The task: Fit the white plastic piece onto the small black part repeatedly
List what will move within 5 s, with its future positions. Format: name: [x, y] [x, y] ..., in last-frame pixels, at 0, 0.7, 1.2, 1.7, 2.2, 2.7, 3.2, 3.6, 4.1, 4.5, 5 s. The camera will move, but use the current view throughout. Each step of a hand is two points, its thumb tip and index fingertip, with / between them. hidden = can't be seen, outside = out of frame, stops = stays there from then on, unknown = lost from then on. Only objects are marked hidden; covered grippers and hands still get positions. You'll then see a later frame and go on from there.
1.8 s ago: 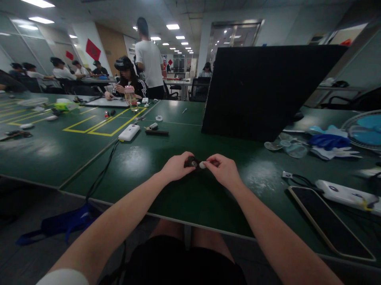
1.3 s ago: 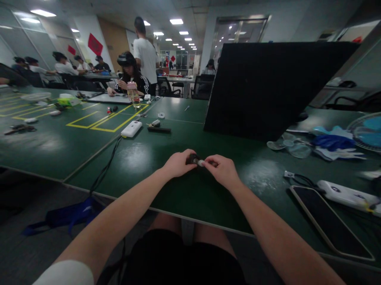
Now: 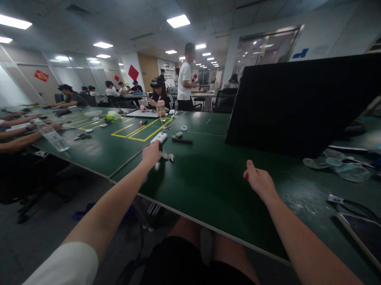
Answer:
small black plastic housing: [160, 146] [210, 158] [237, 172] [205, 157] [213, 169] [215, 174] [210, 167] [211, 169] [215, 173] stops
white plastic gear with shaft: [171, 158] hidden hidden [231, 175] [239, 169] [235, 174] [236, 177] [240, 172] [222, 170] stops
small white plastic wheel: [165, 156] hidden hidden hidden hidden [218, 176] [211, 168] [211, 169] hidden hidden hidden
left hand: [162, 150]/[161, 145] [212, 160]/[206, 153] [238, 162]/[229, 161] [207, 157]/[204, 150] [213, 173]/[215, 162] [216, 180]/[218, 168] [211, 172]/[211, 161] [210, 172]/[209, 162] [218, 179]/[217, 169] stops
right hand: [247, 161]/[244, 178] [241, 166]/[244, 180] [231, 182]/[235, 176] [226, 175]/[229, 173] [231, 169]/[231, 167] [225, 172]/[226, 167] [233, 183]/[234, 178] [237, 175]/[239, 169] [227, 173]/[224, 170] [222, 176]/[220, 174] [224, 172]/[222, 171]

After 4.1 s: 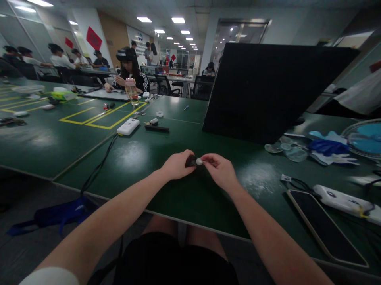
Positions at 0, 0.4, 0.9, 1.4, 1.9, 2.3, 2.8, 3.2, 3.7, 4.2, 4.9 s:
small black plastic housing: [192, 162] [191, 161] [191, 162] [188, 163] [149, 149] [128, 144] [130, 144] [120, 140] [121, 139] [156, 130] [194, 148]
white plastic gear with shaft: [199, 162] [197, 163] [198, 162] [195, 163] [150, 151] [117, 146] [136, 127] [143, 128] [154, 129] [154, 129] [225, 146]
left hand: [195, 167]/[194, 156] [195, 167]/[195, 158] [196, 168]/[196, 158] [195, 168]/[194, 156] [160, 151]/[156, 142] [135, 146]/[128, 138] [132, 151]/[125, 141] [124, 151]/[126, 140] [123, 146]/[120, 135] [157, 134]/[153, 129] [189, 159]/[194, 150]
right hand: [204, 161]/[201, 158] [199, 164]/[196, 163] [201, 160]/[199, 159] [197, 161]/[197, 161] [208, 159]/[209, 151] [217, 155]/[212, 152] [224, 157]/[216, 157] [222, 157]/[213, 160] [225, 149]/[215, 158] [215, 153]/[211, 159] [212, 164]/[211, 158]

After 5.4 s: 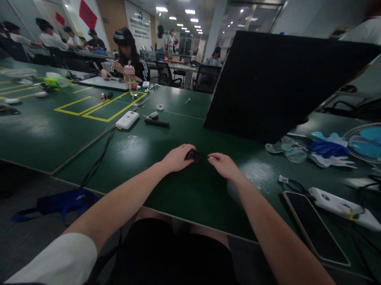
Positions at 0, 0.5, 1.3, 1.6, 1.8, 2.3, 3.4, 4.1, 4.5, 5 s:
small black plastic housing: [193, 156] [194, 160] [195, 159] [196, 158] [196, 158] [196, 158] [203, 156] [200, 156] [201, 157] [205, 159]
white plastic gear with shaft: [212, 158] [202, 161] [211, 161] [211, 157] [209, 160] [216, 157] [211, 158] [205, 159] [201, 150] [204, 152]
small white plastic wheel: hidden hidden [199, 159] [195, 152] [196, 155] [194, 149] [197, 156] hidden hidden hidden
left hand: [192, 160]/[196, 150] [199, 167]/[199, 152] [199, 162]/[198, 156] [197, 158]/[196, 151] [196, 160]/[197, 154] [195, 149]/[195, 146] [196, 151]/[197, 148] [195, 153]/[195, 145] [195, 146]/[192, 141] [199, 151]/[202, 149]
right hand: [209, 159]/[207, 156] [201, 161]/[202, 158] [204, 161]/[205, 156] [207, 160]/[206, 151] [205, 161]/[202, 154] [209, 158]/[208, 152] [207, 160]/[204, 154] [206, 160]/[204, 151] [203, 160]/[209, 147] [201, 164]/[204, 151]

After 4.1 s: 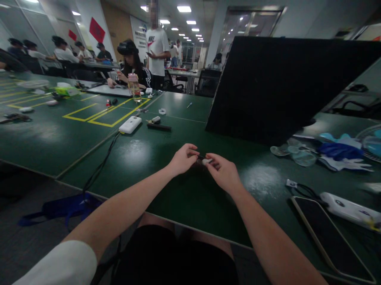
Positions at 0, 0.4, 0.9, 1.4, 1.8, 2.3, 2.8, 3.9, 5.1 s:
small black plastic housing: [199, 158] [200, 159] [204, 161] [202, 159] [197, 162] [197, 161] [197, 161] [123, 141] [191, 145]
white plastic gear with shaft: [205, 162] [202, 153] [205, 155] [205, 155] [203, 162] [206, 162] [206, 162] [134, 147] hidden
left hand: [197, 156]/[197, 149] [196, 150]/[193, 144] [201, 154]/[204, 152] [204, 164]/[204, 148] [200, 168]/[205, 154] [200, 167]/[204, 150] [201, 167]/[204, 148] [127, 141]/[131, 142] [193, 142]/[185, 135]
right hand: [208, 163]/[206, 154] [205, 164]/[210, 150] [202, 167]/[205, 154] [203, 168]/[206, 154] [206, 164]/[207, 153] [214, 160]/[209, 159] [222, 153]/[218, 165] [210, 159]/[212, 166] [204, 168]/[210, 157]

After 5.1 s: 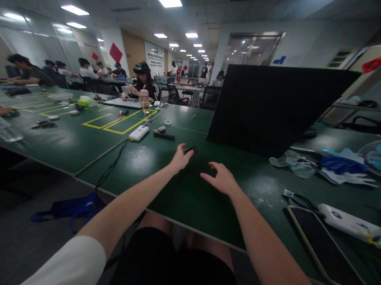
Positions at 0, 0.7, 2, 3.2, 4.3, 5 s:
small black plastic housing: [190, 150] [188, 162] [195, 170] stops
white plastic gear with shaft: hidden [213, 178] [205, 173] [204, 167] [202, 171] [202, 171]
small white plastic wheel: hidden [206, 179] hidden [195, 169] stops
left hand: [193, 150]/[186, 144] [188, 166]/[191, 153] [197, 176]/[199, 166] [194, 172]/[195, 164] stops
right hand: [202, 173]/[209, 164] [204, 183]/[208, 174] [201, 172]/[199, 172] [207, 165]/[206, 163] [206, 166]/[210, 176] [212, 159]/[215, 175]

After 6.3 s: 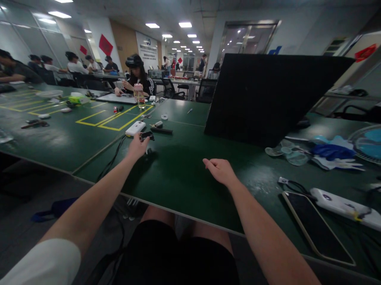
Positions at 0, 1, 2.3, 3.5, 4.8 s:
small black plastic housing: [147, 136] [184, 142] [196, 163] [192, 158] [194, 161]
white plastic gear with shaft: [149, 151] [201, 171] hidden [205, 165] [203, 163]
small white plastic wheel: hidden hidden [199, 163] [193, 158] [196, 162]
left hand: [148, 138]/[143, 134] [184, 144]/[181, 139] [198, 169]/[200, 158] [193, 161]/[194, 154] [195, 167]/[197, 157]
right hand: [204, 160]/[207, 170] [198, 173]/[197, 168] [206, 159]/[208, 161] [205, 166]/[204, 163] [207, 156]/[213, 168]

